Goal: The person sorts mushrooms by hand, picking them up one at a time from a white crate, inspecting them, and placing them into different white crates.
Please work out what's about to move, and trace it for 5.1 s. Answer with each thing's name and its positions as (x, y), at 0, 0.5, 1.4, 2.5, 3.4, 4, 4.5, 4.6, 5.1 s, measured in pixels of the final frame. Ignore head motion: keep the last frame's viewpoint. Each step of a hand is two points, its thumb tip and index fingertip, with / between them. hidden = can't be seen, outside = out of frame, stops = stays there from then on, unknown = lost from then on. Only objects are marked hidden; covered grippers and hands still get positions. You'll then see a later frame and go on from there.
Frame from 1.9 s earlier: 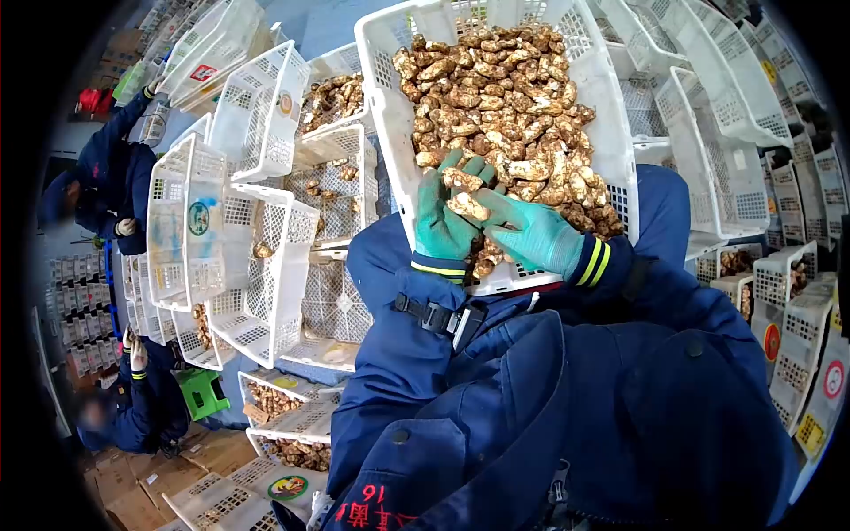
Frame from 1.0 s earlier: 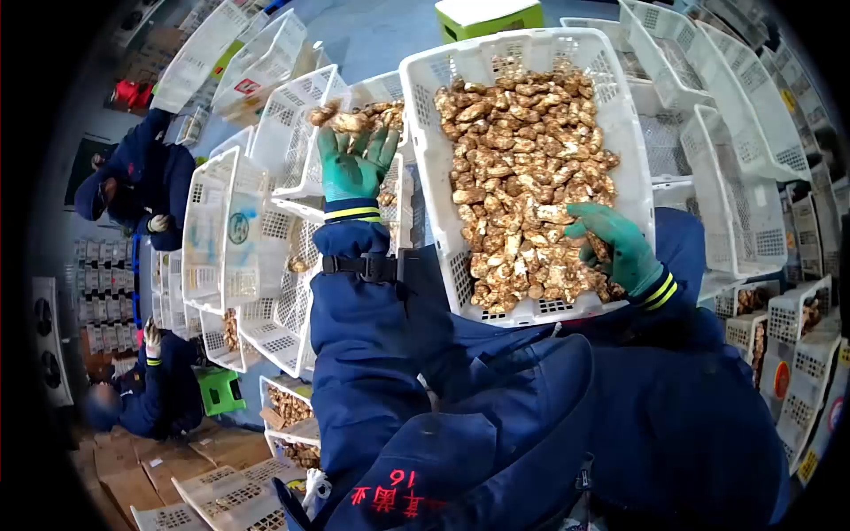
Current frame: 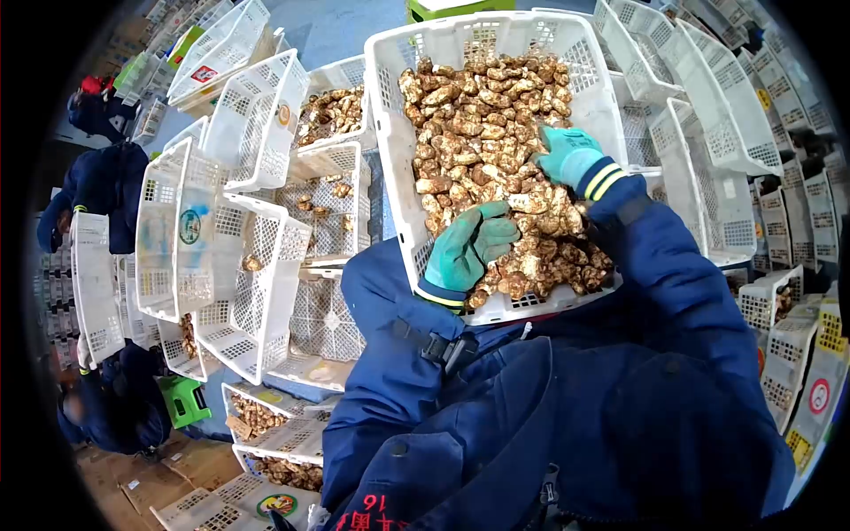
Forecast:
handful of brown mushrooms: hidden (480, 248) (476, 259) (473, 256) (460, 240) (450, 234) stops
plump pale mushroom: hidden hidden hidden hidden hidden hidden hidden (414, 95) (461, 100)
left hand: (468, 211)/(501, 207) (475, 217)/(500, 210) (483, 227)/(502, 209) (479, 218)/(501, 208) (440, 206)/(468, 219) (427, 203)/(458, 182) (414, 204)/(462, 185) (414, 205)/(464, 189) (421, 205)/(463, 188)
right hand: (540, 156)/(545, 136) (505, 150)/(517, 140) (566, 126)/(564, 108) (508, 165)/(487, 142) (450, 75)/(443, 64) (443, 90)/(439, 82) (409, 110)/(407, 82) (415, 107)/(413, 88) (481, 92)/(439, 88)

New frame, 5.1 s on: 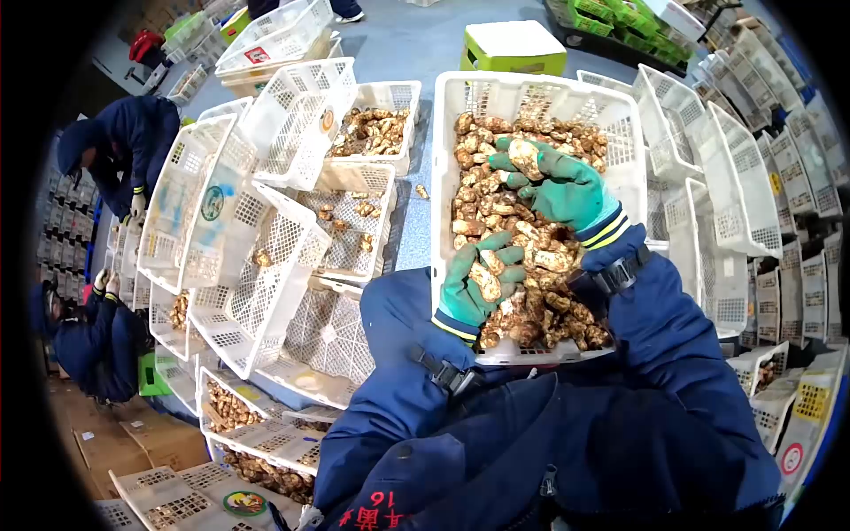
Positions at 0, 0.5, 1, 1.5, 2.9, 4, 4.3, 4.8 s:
handful of brown mushrooms: (486, 275) (492, 280) (493, 282) hidden (483, 288) (495, 286) (484, 296) (484, 293)
plump pale mushroom: (525, 159) (542, 207) (542, 228) hidden hidden hidden hidden hidden
left hand: (465, 245)/(505, 237) (475, 247)/(511, 241) (475, 245)/(513, 242) (458, 253)/(488, 236) (453, 260)/(496, 249) (482, 274)/(501, 257) (488, 280)/(503, 265) (492, 283)/(499, 262)
right hand: (544, 157)/(507, 143) (548, 201)/(526, 195) (568, 216)/(529, 203) (491, 275)/(484, 228) (513, 232)/(508, 225) (518, 292)/(502, 267) (514, 296)/(503, 261) (519, 301)/(507, 272)

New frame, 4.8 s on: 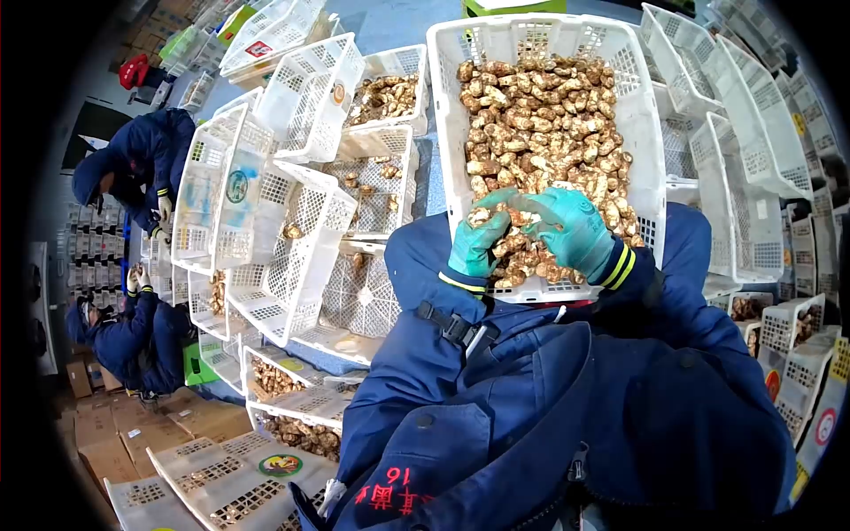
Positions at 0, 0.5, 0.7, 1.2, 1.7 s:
handful of brown mushrooms: (499, 226) (486, 227) (372, 215) (300, 146) hidden
left hand: (506, 214)/(512, 194) (487, 211)/(501, 198) (355, 216)/(366, 192) (274, 169)/(293, 156) (428, 194)/(466, 193)
right hand: (535, 230)/(518, 200) (509, 222)/(497, 195) (530, 202)/(528, 161) (557, 208)/(550, 185) (577, 203)/(570, 185)

